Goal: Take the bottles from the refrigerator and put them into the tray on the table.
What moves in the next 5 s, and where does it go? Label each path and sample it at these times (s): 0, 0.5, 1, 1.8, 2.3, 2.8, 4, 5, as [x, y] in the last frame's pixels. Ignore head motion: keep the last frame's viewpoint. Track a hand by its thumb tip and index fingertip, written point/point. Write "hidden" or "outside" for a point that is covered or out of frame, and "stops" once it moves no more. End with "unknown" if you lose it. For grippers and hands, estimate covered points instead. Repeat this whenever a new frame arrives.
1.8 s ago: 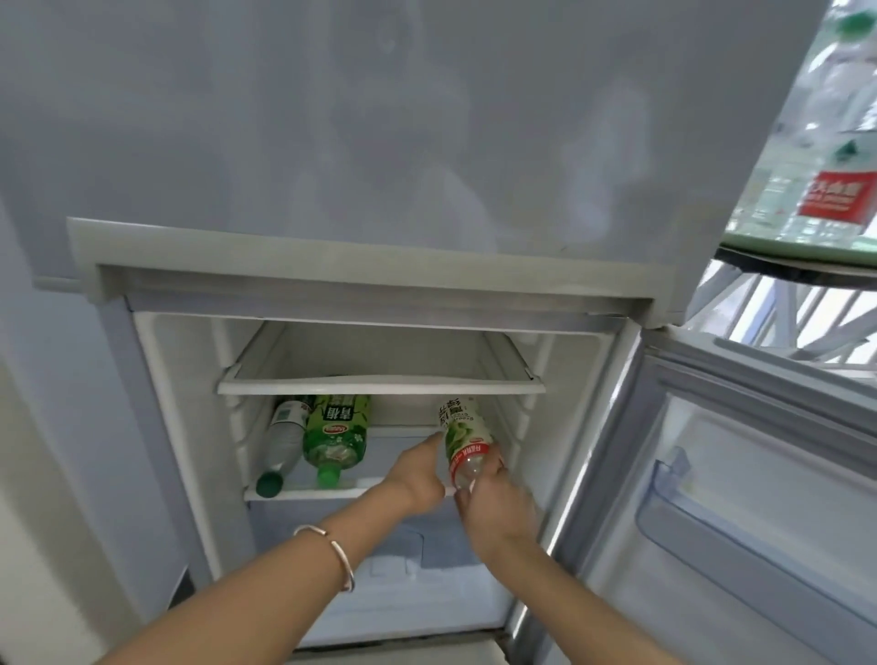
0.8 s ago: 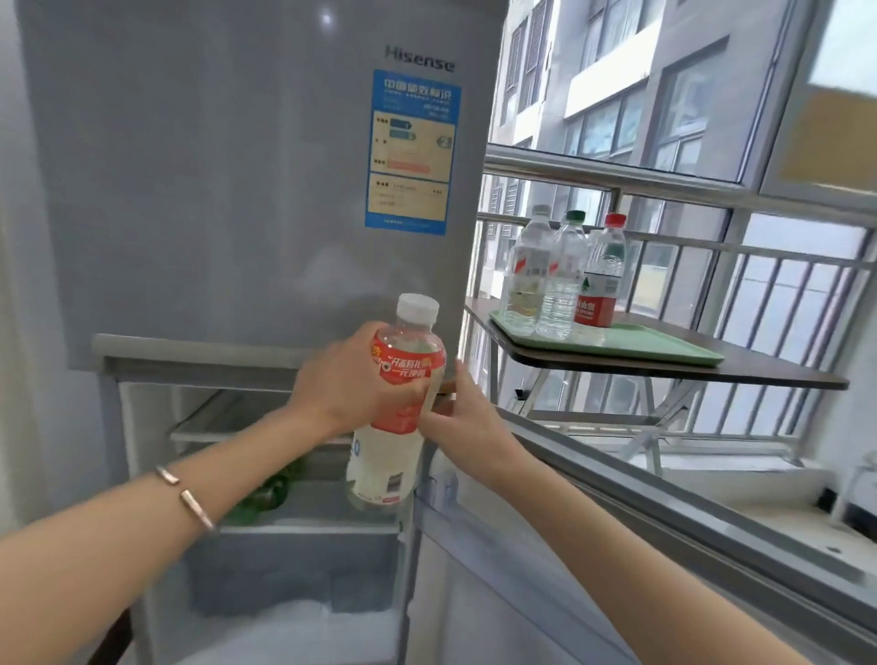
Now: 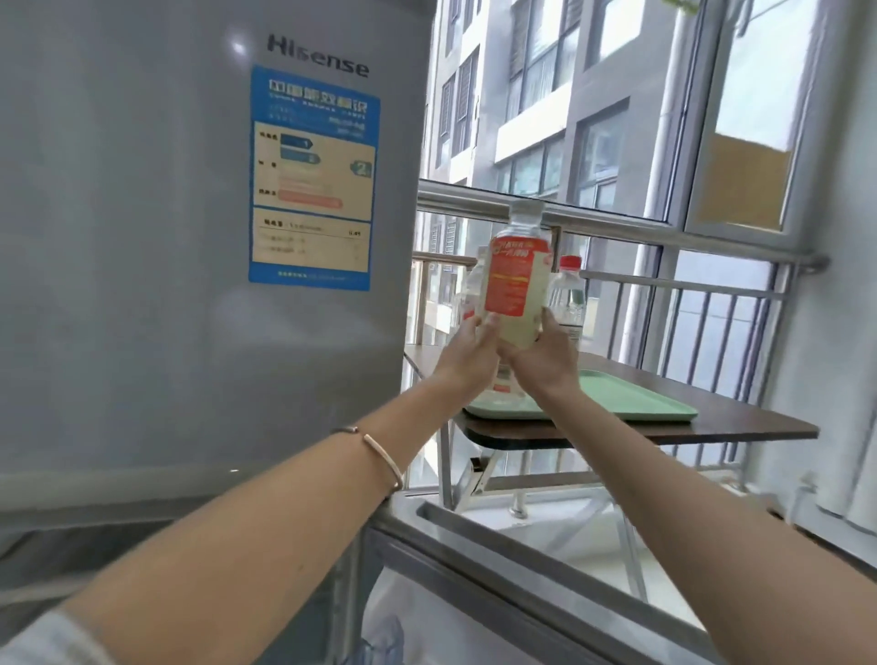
pale drink bottle with red label and white cap: [515, 285] [505, 311] [501, 327] stops
green plum tea bottle: hidden hidden hidden [122, 621] [132, 616] [127, 664] [590, 310] [561, 339]
left hand: [500, 308]/[510, 322] [488, 328]/[500, 348] [348, 432]/[358, 464] outside outside/[110, 645] [97, 625]/[63, 657] [601, 369]/[576, 304] [571, 401]/[566, 367]
right hand: [483, 332]/[517, 310] [483, 354]/[514, 330] [361, 440]/[341, 429] outside outside/[166, 632] outside/[176, 623] [584, 337]/[616, 298] [576, 374]/[569, 345]

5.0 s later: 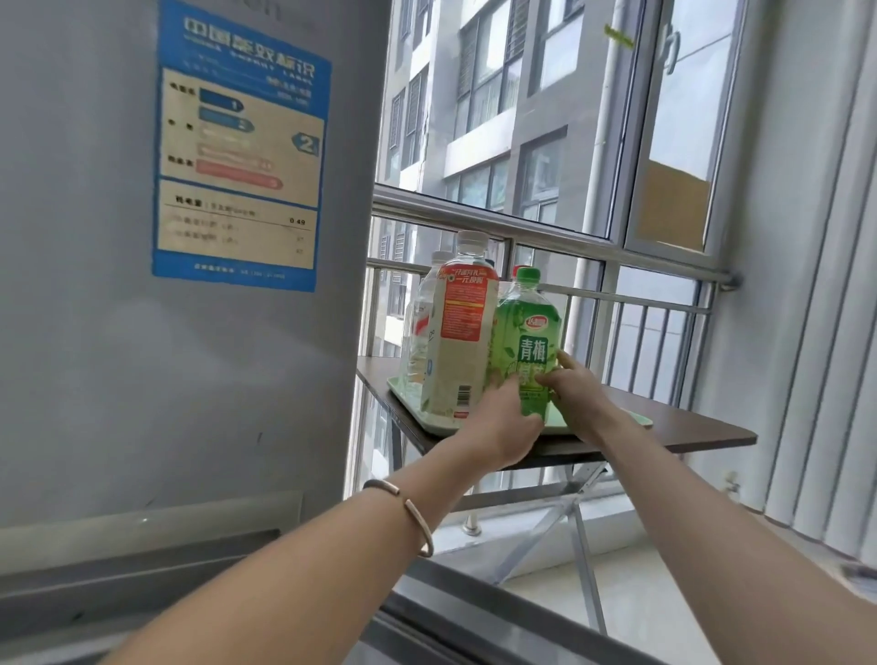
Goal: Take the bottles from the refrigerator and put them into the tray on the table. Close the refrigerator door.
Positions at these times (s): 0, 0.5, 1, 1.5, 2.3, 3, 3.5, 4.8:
clear water bottle with green cap and green-white label: outside outside outside outside outside [344, 561] [644, 332] [575, 343]
left hand: [537, 416]/[529, 379] [379, 429]/[409, 435] outside outside outside [472, 371]/[428, 323] [603, 380]/[610, 337] [547, 472]/[545, 465]
right hand: [540, 386]/[531, 356] [418, 404]/[393, 406] outside outside outside outside/[367, 542] [602, 382]/[637, 353] [564, 470]/[542, 443]

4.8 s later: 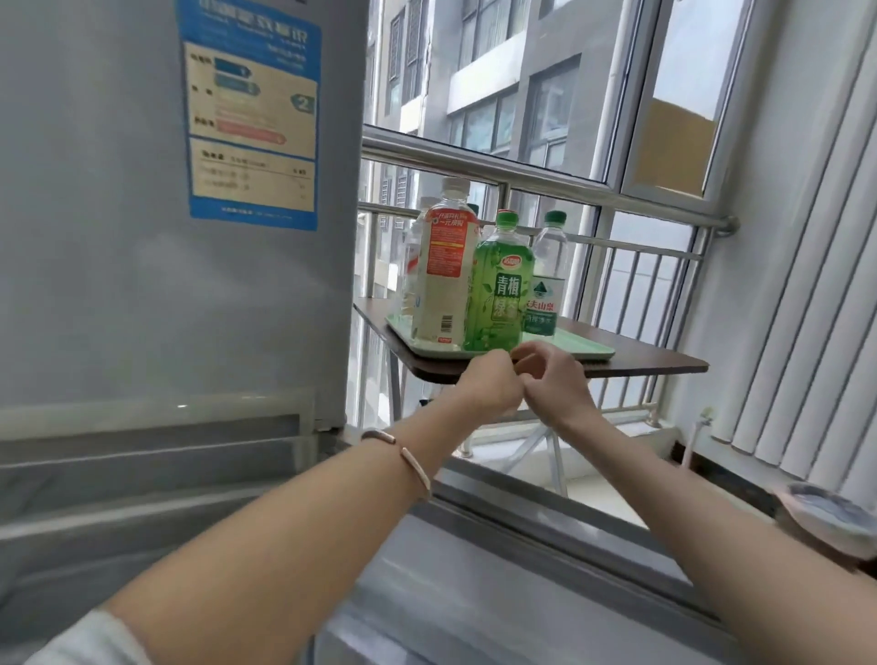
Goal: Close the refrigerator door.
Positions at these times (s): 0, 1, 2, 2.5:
gray lower refrigerator door: [528, 596] outside outside outside
left hand: [508, 381]/[509, 378] [429, 528]/[440, 520] outside outside
right hand: [523, 381]/[507, 361] [443, 599]/[437, 564] outside/[14, 541] outside/[11, 477]

